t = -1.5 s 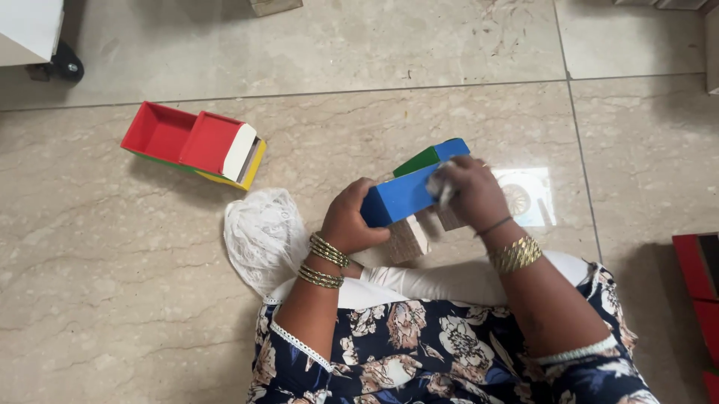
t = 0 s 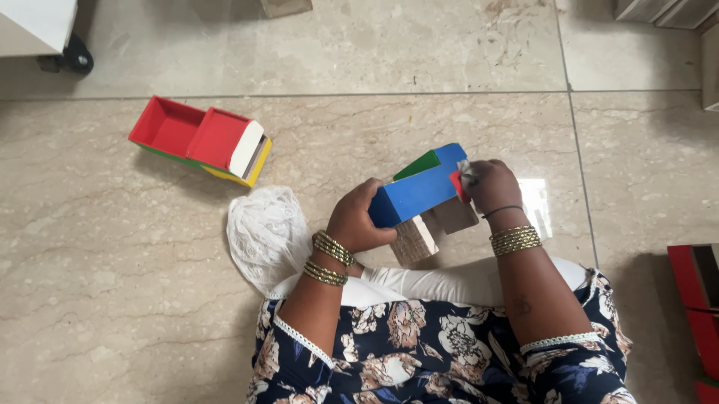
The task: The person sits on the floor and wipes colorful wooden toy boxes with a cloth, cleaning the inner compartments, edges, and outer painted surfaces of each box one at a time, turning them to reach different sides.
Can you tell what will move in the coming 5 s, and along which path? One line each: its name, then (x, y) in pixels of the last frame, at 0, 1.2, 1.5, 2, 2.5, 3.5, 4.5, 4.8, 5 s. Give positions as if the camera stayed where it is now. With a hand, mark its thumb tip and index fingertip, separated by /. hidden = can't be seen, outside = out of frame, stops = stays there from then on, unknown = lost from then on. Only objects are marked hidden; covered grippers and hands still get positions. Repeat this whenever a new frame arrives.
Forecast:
blue, yellow and green wooden toy truck: (418, 193) (425, 187) (425, 193) (390, 191) (395, 186) (408, 194) (410, 191) (410, 192) (413, 186)
small off-white wiping cloth: (466, 177) (400, 205) (475, 167) (445, 163) (495, 148) (455, 157) (413, 222) (400, 233) (415, 220)
left hand: (393, 227)/(386, 189) (399, 232)/(388, 189) (409, 228)/(396, 192) (370, 191)/(357, 175) (357, 176)/(325, 153) (378, 188)/(359, 168) (357, 176)/(345, 170) (363, 179)/(348, 170) (363, 178)/(348, 171)
right hand: (463, 173)/(466, 167) (420, 222)/(404, 202) (479, 174)/(476, 166) (456, 174)/(449, 144) (491, 154)/(500, 127) (454, 182)/(452, 155) (418, 233)/(408, 217) (407, 242)/(404, 214) (420, 221)/(418, 203)

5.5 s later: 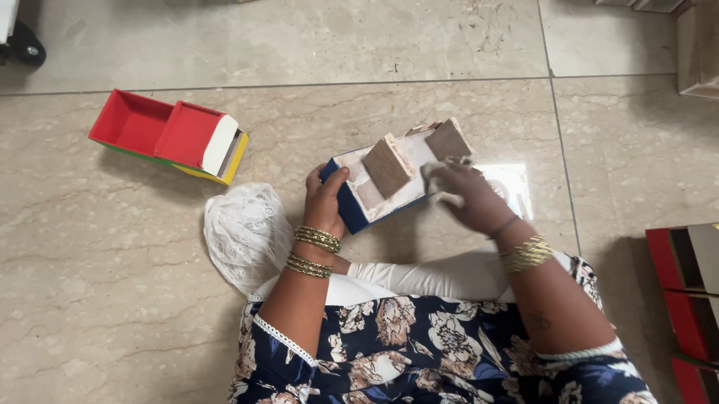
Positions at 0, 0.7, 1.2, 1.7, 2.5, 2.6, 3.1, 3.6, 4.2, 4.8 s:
blue, yellow and green wooden toy truck: (395, 175) (415, 208) (391, 170) (403, 176) (405, 185) (404, 189) (385, 185) (379, 188) (369, 182) (369, 179)
small off-white wiping cloth: (439, 180) (458, 192) (419, 175) (452, 167) (445, 158) (445, 167) (417, 156) (466, 159) (418, 186) (429, 153)
left hand: (343, 172)/(329, 163) (382, 273)/(379, 172) (374, 195)/(343, 156) (372, 202)/(350, 166) (395, 220)/(368, 161) (390, 213)/(365, 161) (382, 198)/(344, 158) (345, 177)/(319, 163) (327, 167)/(306, 160) (343, 177)/(313, 160)
right hand: (446, 197)/(441, 173) (460, 217)/(458, 184) (428, 207)/(430, 174) (457, 168)/(461, 170) (446, 164)/(445, 155) (448, 168)/(447, 163) (422, 173)/(414, 151) (474, 141)/(465, 141) (428, 188)/(422, 188) (428, 172)/(427, 152)

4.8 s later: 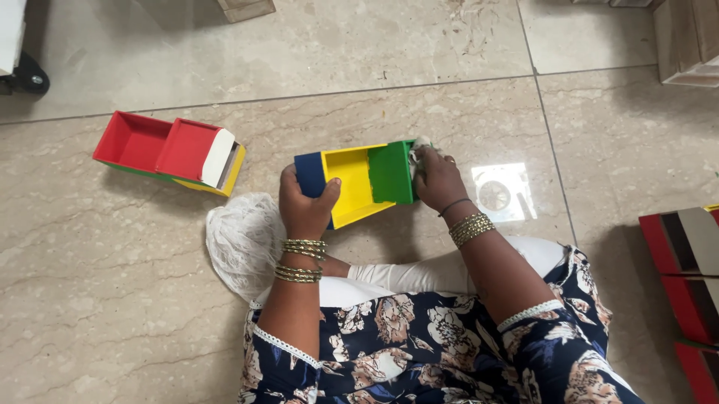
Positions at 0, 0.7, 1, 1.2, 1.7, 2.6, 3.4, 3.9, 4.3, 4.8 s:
blue, yellow and green wooden toy truck: (359, 180) (367, 184) (370, 182) (372, 180) (365, 176) (592, 128) (703, 158) (659, 151) stops
small off-white wiping cloth: (420, 154) (420, 150) (423, 196) (426, 203) (386, 171) hidden (580, 152) (488, 207) (488, 225) (519, 238)
left hand: (336, 181)/(308, 166) (341, 182)/(309, 167) (339, 181)/(302, 162) (341, 180)/(296, 145) (356, 190)/(319, 172) (295, 201)/(275, 171) (246, 315)/(223, 301) (270, 355)/(256, 354) (245, 297)/(237, 292) (325, 305)/(299, 287)
right hand: (420, 173)/(418, 153) (401, 186)/(421, 151) (400, 201)/(421, 187) (400, 198)/(420, 178) (380, 213)/(389, 174) (535, 158)/(557, 145) (576, 147)/(586, 134) (486, 205)/(486, 194) (486, 229)/(485, 210) (514, 221)/(524, 193)

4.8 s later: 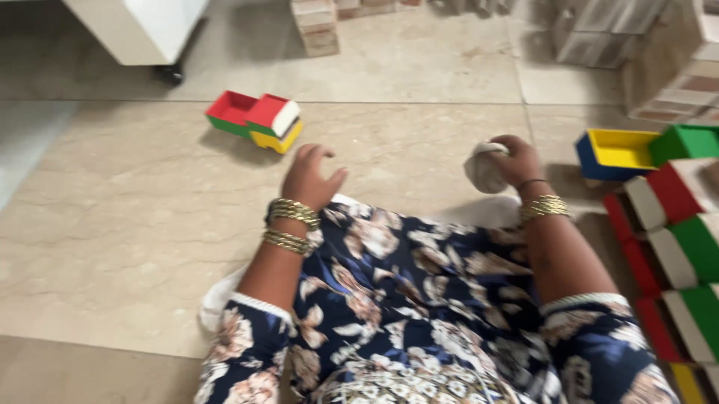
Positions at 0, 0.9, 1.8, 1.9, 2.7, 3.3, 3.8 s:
red, green and yellow wooden toy truck: (256, 120) (256, 120) (255, 116) (256, 116) (419, 146) (415, 141) (424, 156)
small off-white wiping cloth: (485, 167) (442, 208) (444, 218) (443, 216) (469, 183) (451, 184) (388, 141)
left hand: (343, 173)/(329, 158) (296, 137)/(254, 144) (284, 125)/(270, 120) (281, 123)/(271, 122) (383, 164)/(385, 157) (378, 136)/(365, 121) (392, 161)/(374, 168)
right hand: (480, 148)/(489, 134) (441, 205)/(438, 193) (443, 216)/(437, 204) (442, 216)/(436, 205) (470, 177)/(469, 166) (452, 182)/(450, 170) (395, 151)/(392, 133)

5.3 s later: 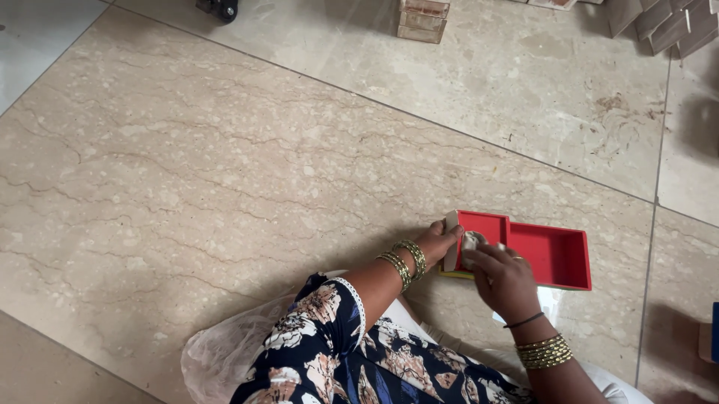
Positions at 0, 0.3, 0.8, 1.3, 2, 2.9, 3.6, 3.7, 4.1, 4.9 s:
small off-white wiping cloth: (473, 247) (473, 225) (495, 244) (458, 234) (453, 217) (455, 266) (497, 260) (505, 254) (565, 264) (545, 251)
left hand: (462, 227)/(456, 224) (461, 225)/(456, 222) (461, 224)/(456, 221) (452, 214)/(457, 213) (449, 214)/(456, 214) (457, 233)/(452, 210) (469, 274)/(469, 235) (473, 282)/(475, 245) (466, 274)/(473, 239) (459, 261)/(461, 227)
right hand: (478, 264)/(471, 251) (473, 237)/(470, 221) (500, 250)/(497, 243) (461, 231)/(459, 229) (457, 220)/(455, 216) (454, 291)/(444, 270) (510, 276)/(508, 250) (524, 271)/(518, 251) (567, 270)/(576, 255) (550, 260)/(551, 245)

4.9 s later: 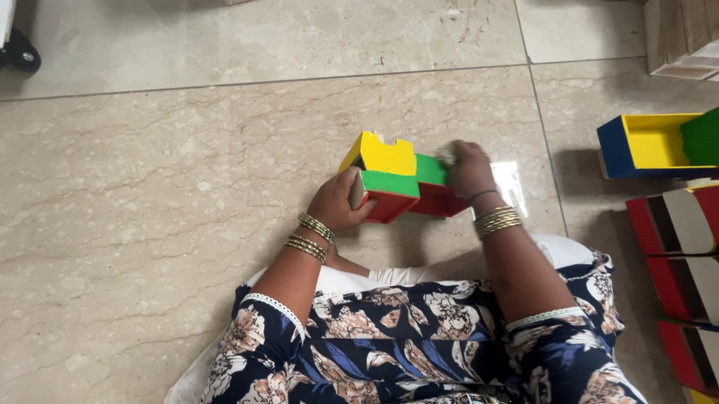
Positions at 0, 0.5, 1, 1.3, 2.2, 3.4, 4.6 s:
red, green and yellow wooden toy truck: (407, 180) (410, 179) (406, 177) (413, 180) (362, 173) (373, 175) (396, 175)
small off-white wiping cloth: (447, 155) (383, 170) (460, 156) (468, 170) (397, 216) (372, 183) (379, 178)
left hand: (374, 202)/(361, 172) (371, 200)/(360, 168) (368, 200)/(358, 166) (369, 201)/(369, 175) (336, 176)/(328, 163) (363, 208)/(344, 183) (354, 201)/(337, 176)
right hand: (454, 161)/(450, 146) (395, 183)/(380, 169) (455, 151)/(459, 148) (470, 149)/(466, 146) (398, 236)/(396, 225) (363, 207)/(358, 168) (343, 229)/(340, 193)

